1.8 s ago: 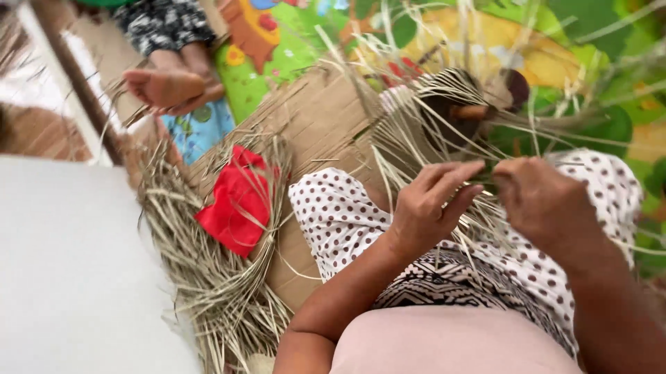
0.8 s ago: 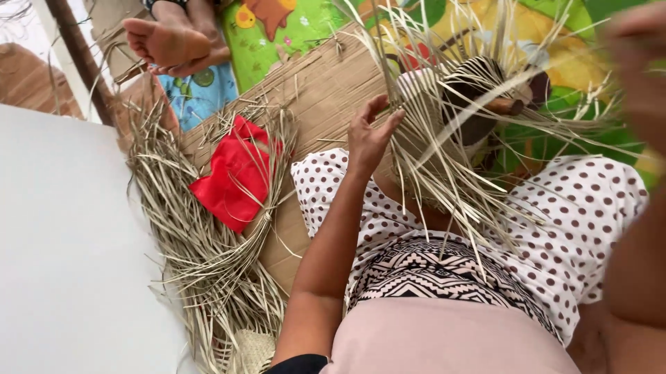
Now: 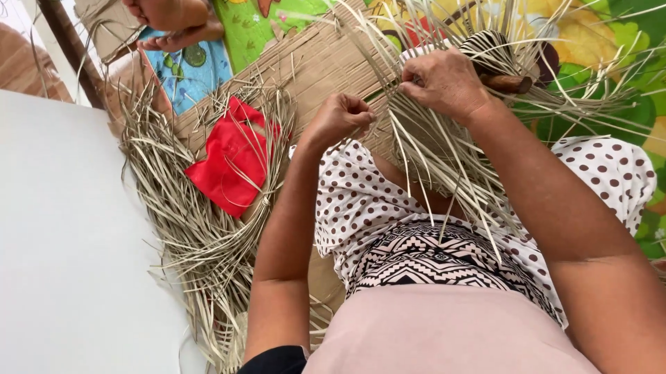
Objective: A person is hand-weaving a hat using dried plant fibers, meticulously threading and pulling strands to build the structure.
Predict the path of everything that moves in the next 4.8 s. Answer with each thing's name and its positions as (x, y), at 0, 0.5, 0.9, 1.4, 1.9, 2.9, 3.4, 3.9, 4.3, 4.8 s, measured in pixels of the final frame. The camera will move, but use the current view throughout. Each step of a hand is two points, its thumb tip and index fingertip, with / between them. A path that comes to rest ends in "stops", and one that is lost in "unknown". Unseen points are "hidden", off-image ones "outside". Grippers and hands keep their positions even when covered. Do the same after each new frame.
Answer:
partly woven straw hat: (447, 119) (447, 120) (449, 118) (452, 114) (448, 102) (448, 115) stops
left hand: (374, 120)/(373, 120) (373, 113)/(371, 112) (382, 97)/(388, 91) (391, 92)/(395, 90) (388, 91)/(389, 89) (384, 94)/(389, 93) (388, 97)/(392, 100) (390, 98)/(398, 94) (394, 97)/(400, 96) (392, 89)/(394, 88)
right hand: (405, 82)/(413, 82) (408, 76)/(413, 79) (407, 74)/(411, 77) (428, 56)/(431, 62) (481, 41)/(504, 40) (409, 96)/(402, 84) (402, 96)/(396, 95) (396, 99)/(395, 98) (389, 82)/(389, 82) (402, 101)/(397, 101)

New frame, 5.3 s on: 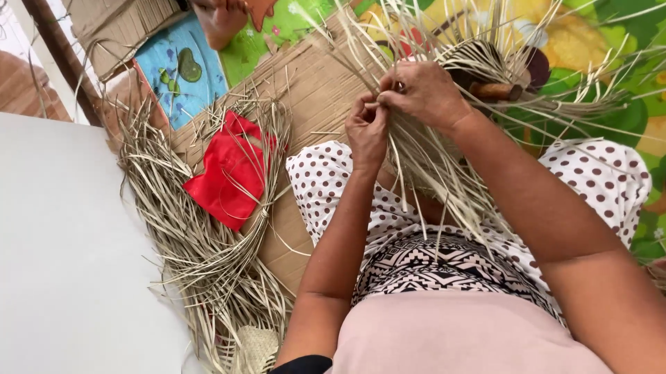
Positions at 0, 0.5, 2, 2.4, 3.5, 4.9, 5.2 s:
partly woven straw hat: (437, 130) (443, 123) (439, 125) (439, 127) (442, 124) (440, 107) (436, 110)
left hand: (386, 104)/(386, 98) (383, 95)/(387, 100) (387, 95)/(392, 99) (389, 101)/(391, 103) (392, 97)/(393, 97) (395, 83)/(388, 89) (389, 87)/(380, 93)
right hand: (382, 94)/(380, 89) (397, 106)/(395, 108) (403, 111)/(396, 106) (374, 76)/(369, 76) (390, 71)/(398, 63) (510, 221)/(512, 221) (514, 236)/(508, 235)

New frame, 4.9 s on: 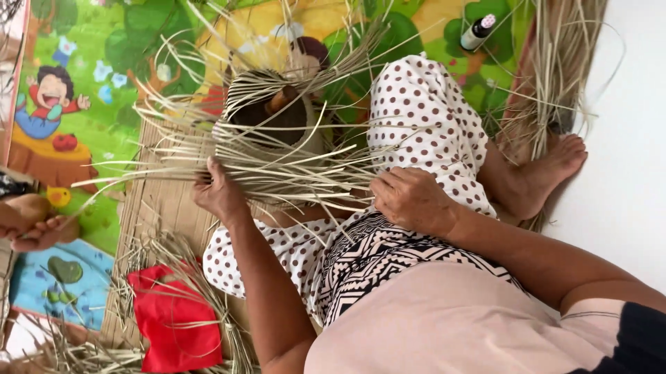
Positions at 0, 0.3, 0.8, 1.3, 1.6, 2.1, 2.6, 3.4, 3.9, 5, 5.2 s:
partly woven straw hat: (265, 145) (267, 148) (271, 153) (261, 153) (260, 153) (265, 176) (266, 174) (262, 170) (258, 174) (266, 169) (266, 167)
wooden hat mold with handle: (271, 114) (271, 114) (271, 114) (271, 114) (261, 126) (256, 154) (248, 154) (258, 150) (257, 139) stops
left hand: (212, 159)/(214, 166) (213, 164)/(212, 172) (244, 177)/(242, 182) (253, 170)/(250, 173) (257, 169)/(252, 182) (288, 190)/(262, 207) (249, 193)/(236, 195) (218, 164)/(206, 168) (219, 163)/(212, 163) (230, 171)/(232, 186) (228, 191)/(242, 204)
right hand: (376, 191)/(378, 189) (366, 216)/(366, 215) (426, 123)/(413, 102) (283, 192)/(270, 179) (270, 122)/(281, 105) (253, 115)/(256, 116) (250, 131)/(244, 126) (253, 130)/(253, 127) (220, 152)/(222, 150) (227, 254)/(227, 260) (229, 264)/(229, 267)

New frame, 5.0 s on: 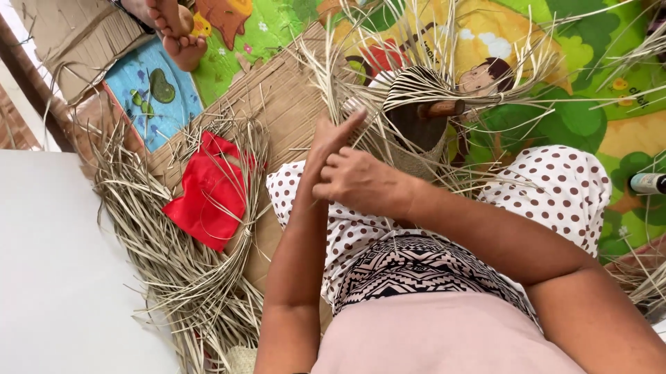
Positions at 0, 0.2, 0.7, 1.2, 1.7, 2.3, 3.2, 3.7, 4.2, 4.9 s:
partly woven straw hat: (406, 140) (404, 138) (407, 136) (395, 133) (393, 141) (391, 139) (402, 137) (409, 136) (394, 138) (383, 136)
left hand: (373, 120)/(355, 131) (354, 133)/(351, 151) (344, 150)/(343, 147) (338, 150)/(340, 148) (336, 149)/(339, 145) (338, 146)/(341, 143) (343, 146)/(344, 145) (342, 142)/(341, 141) (341, 150)/(344, 147) (335, 150)/(341, 142)
right hand: (327, 183)/(322, 188) (320, 191)/(317, 194) (326, 188)/(317, 188) (418, 148)/(417, 106) (381, 143)/(387, 125) (363, 134)/(357, 123) (351, 108)/(342, 94) (406, 127)/(400, 101) (363, 138)/(351, 129) (332, 138)/(329, 132)

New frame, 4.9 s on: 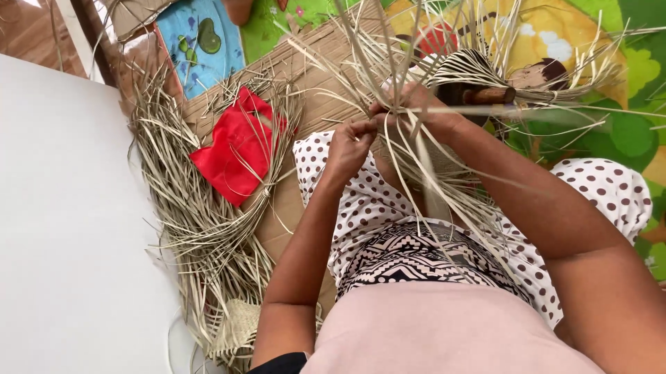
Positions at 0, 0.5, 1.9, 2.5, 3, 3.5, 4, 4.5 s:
partly woven straw hat: (429, 130) (431, 131) (427, 137) (430, 135) (434, 136) (437, 134) stops
left hand: (374, 137)/(382, 129) (372, 134)/(378, 131) (376, 126)/(370, 124) (386, 125)/(390, 125) (382, 119)/(383, 128) (388, 123)/(387, 125) (396, 119)/(393, 128) (395, 120)/(392, 128)
right hand: (376, 124)/(374, 117) (381, 137)/(381, 136) (381, 121)/(389, 118) (366, 97)/(359, 92) (392, 133)/(393, 130) (381, 119)/(396, 111) (400, 127)/(400, 125) (386, 110)/(388, 106)

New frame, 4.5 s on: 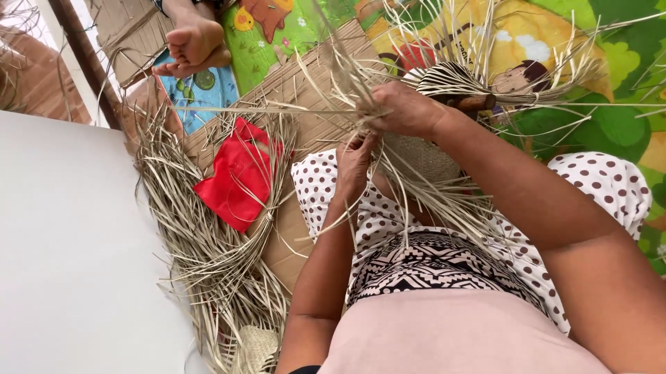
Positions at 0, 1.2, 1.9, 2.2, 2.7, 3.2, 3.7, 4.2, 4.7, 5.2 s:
left hand: (378, 133)/(377, 140) (380, 131)/(381, 136) (376, 129)/(378, 136) (381, 125)/(384, 133) (376, 127)/(381, 135) (384, 129)/(383, 130) (387, 127)/(384, 126) (384, 122)/(386, 124) (387, 122)/(386, 130) (389, 122)/(386, 123)
right hand: (369, 124)/(370, 120) (367, 115)/(367, 106) (389, 124)/(385, 122) (364, 117)/(375, 110) (380, 128)/(381, 123) (355, 106)/(359, 101) (393, 122)/(389, 119) (380, 115)/(382, 110) (397, 132)/(394, 129) (389, 110)/(385, 100)

